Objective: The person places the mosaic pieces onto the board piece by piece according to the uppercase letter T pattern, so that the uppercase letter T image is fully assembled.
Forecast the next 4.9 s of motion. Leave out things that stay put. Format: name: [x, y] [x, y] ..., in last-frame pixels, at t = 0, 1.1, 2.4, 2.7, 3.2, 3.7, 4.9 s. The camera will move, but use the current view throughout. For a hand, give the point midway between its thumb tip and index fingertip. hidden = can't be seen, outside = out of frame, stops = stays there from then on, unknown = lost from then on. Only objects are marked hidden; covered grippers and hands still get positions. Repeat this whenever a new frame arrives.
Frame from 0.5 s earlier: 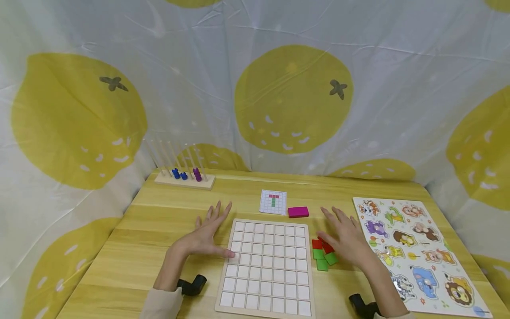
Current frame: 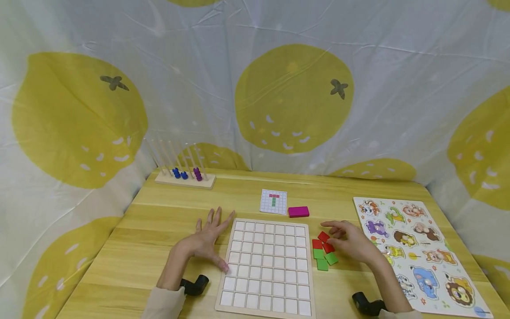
red square mosaic tile: [324, 237] [324, 237] [318, 231] [303, 235] [290, 233] [283, 235] [281, 237]
right hand: [319, 235] [320, 238] [314, 235] [300, 237] [287, 234] [279, 237] [294, 233]

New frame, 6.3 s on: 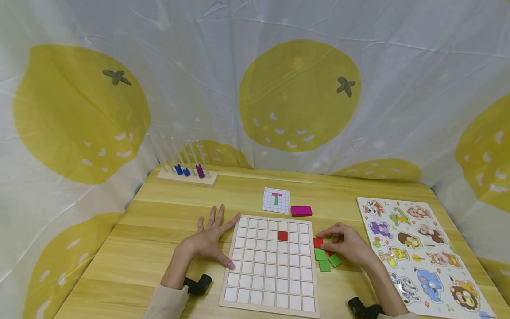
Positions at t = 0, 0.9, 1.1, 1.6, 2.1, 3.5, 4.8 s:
red square mosaic tile: [318, 242] [319, 238] [319, 236] [315, 230] [287, 231] [273, 234] [272, 235]
right hand: [314, 242] [314, 241] [314, 239] [311, 232] [281, 234] [265, 237] [325, 244]

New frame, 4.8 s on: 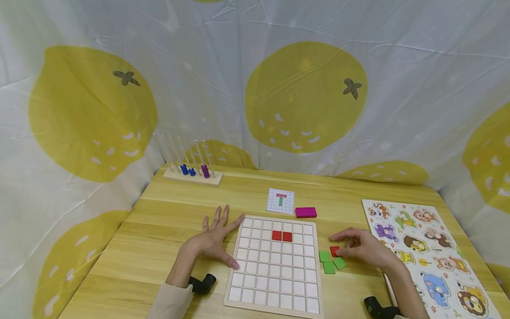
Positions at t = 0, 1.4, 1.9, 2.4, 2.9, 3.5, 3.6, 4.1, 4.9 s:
red square mosaic tile: [335, 251] [334, 245] [334, 243] [335, 236] [291, 232] [268, 233] stops
right hand: [329, 245] [328, 246] [328, 247] [328, 239] [285, 233] [259, 236] [259, 236] [259, 237] [296, 234]

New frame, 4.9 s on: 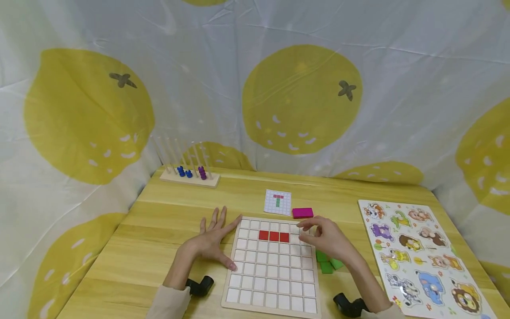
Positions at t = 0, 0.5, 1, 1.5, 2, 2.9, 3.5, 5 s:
green square mosaic tile: [336, 263] [336, 263] [336, 262] [336, 262] [337, 262] [305, 244] [274, 248] [273, 247]
right hand: [294, 234] [328, 256] [331, 264] [331, 265] [331, 265] [299, 248] [268, 251] [279, 243]

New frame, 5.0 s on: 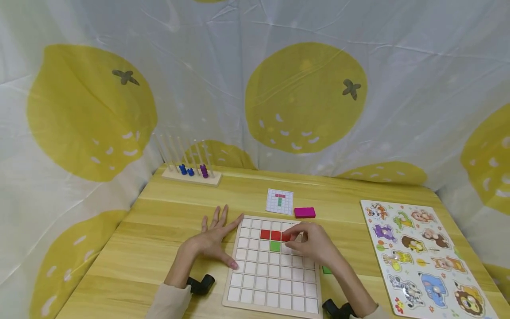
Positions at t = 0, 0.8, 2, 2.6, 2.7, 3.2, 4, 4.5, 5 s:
green square mosaic tile: [323, 257] [323, 257] [325, 248] [325, 248] [327, 245] [294, 250] [274, 258] stops
right hand: [281, 242] [318, 253] [321, 252] [321, 250] [322, 246] [288, 252] [268, 262] [268, 262] [279, 258]

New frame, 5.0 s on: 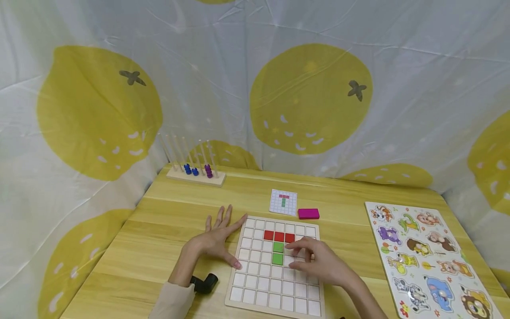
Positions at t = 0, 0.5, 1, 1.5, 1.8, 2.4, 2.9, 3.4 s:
green square mosaic tile: [332, 269] [332, 269] [332, 269] [332, 269] [333, 270] [307, 262] [279, 270] [276, 271]
right hand: [283, 259] [328, 265] [326, 271] [326, 272] [327, 273] [301, 265] [272, 277] [271, 276]

